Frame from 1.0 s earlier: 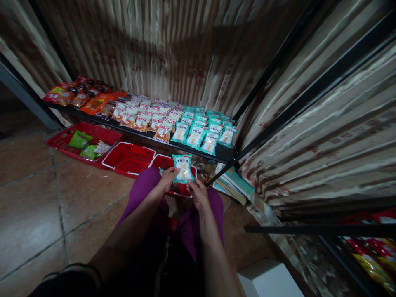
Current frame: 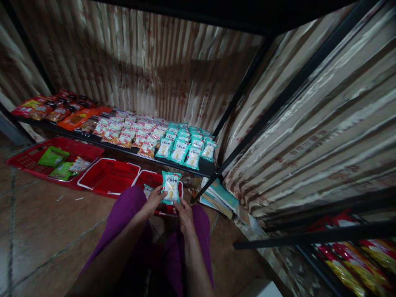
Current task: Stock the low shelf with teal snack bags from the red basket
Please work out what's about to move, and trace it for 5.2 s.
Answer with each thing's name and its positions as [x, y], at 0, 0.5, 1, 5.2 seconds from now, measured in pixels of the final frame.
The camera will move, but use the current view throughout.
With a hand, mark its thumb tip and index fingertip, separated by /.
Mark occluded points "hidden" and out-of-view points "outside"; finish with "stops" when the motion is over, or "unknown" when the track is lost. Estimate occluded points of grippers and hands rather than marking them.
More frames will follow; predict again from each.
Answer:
teal snack bag: [171, 188] [172, 189] [182, 187] [210, 154]
left hand: [170, 192]/[168, 187] [170, 193]/[168, 187] [181, 192]/[178, 186] [211, 159]/[210, 153]
right hand: [174, 200]/[175, 196] [178, 197]/[177, 195] [187, 195]/[189, 191] [214, 150]/[219, 150]

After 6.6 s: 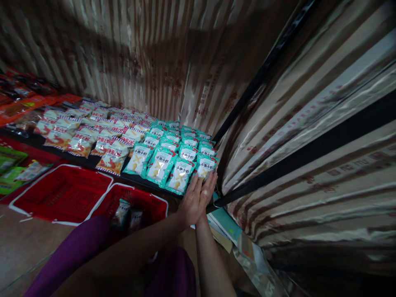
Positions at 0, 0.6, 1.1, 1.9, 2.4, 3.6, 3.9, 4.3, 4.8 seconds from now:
left hand: [202, 196]/[204, 180] [159, 186]/[162, 173] [163, 181]/[164, 169] [164, 179]/[166, 167] [165, 179]/[166, 167] [157, 173]/[153, 159] [158, 173]/[159, 158] unknown
right hand: [200, 185]/[210, 174] [171, 176]/[179, 165] [174, 172]/[180, 161] [174, 170]/[181, 158] [173, 169]/[180, 158] [173, 169]/[179, 158] [170, 169]/[180, 158] stops

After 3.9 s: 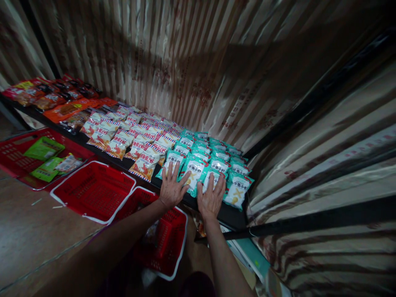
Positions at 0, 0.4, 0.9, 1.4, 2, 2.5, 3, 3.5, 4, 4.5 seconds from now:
right hand: [200, 184]/[212, 174] [200, 184]/[212, 173] [200, 183]/[212, 173] [199, 185]/[213, 174] [198, 187]/[211, 176] [196, 190]/[206, 179] [195, 190]/[202, 178] [197, 189]/[205, 178] [197, 188]/[208, 177] [198, 186]/[209, 176]

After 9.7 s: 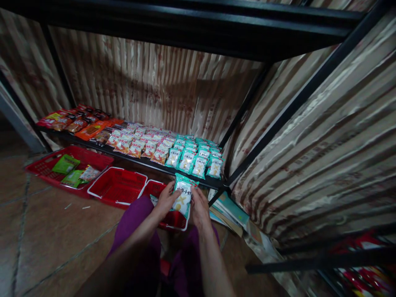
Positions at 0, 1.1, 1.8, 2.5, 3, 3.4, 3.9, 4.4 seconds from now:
teal snack bag: [183, 196] [186, 206] [183, 207] [191, 205] [186, 195] [183, 190] [191, 190] [187, 184]
left hand: [182, 190]/[180, 183] [186, 191]/[182, 191] [182, 190]/[177, 192] [190, 203]/[187, 194] [186, 192]/[183, 187] [183, 187]/[179, 183] [189, 197]/[186, 195] [184, 190]/[181, 188]
right hand: [192, 187]/[189, 185] [197, 196]/[196, 193] [194, 193]/[195, 192] [203, 189]/[206, 191] [198, 190]/[197, 187] [189, 195]/[190, 189] [197, 192]/[198, 190] [191, 196]/[195, 188]

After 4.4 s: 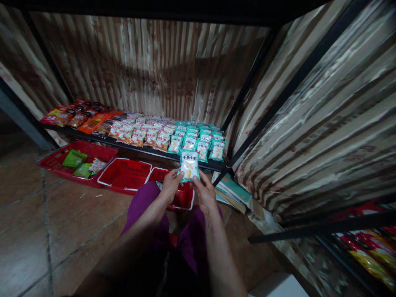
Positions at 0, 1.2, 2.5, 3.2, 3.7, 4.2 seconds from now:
teal snack bag: [189, 166] [196, 166] [186, 166] [190, 183] [191, 185] [188, 187]
left hand: [187, 172]/[184, 171] [192, 172]/[186, 161] [188, 170]/[185, 164] unknown
right hand: [194, 177]/[198, 169] [198, 178]/[204, 171] [185, 186]/[184, 174] [204, 174]/[202, 175] [203, 173]/[204, 175] [200, 174]/[201, 175]

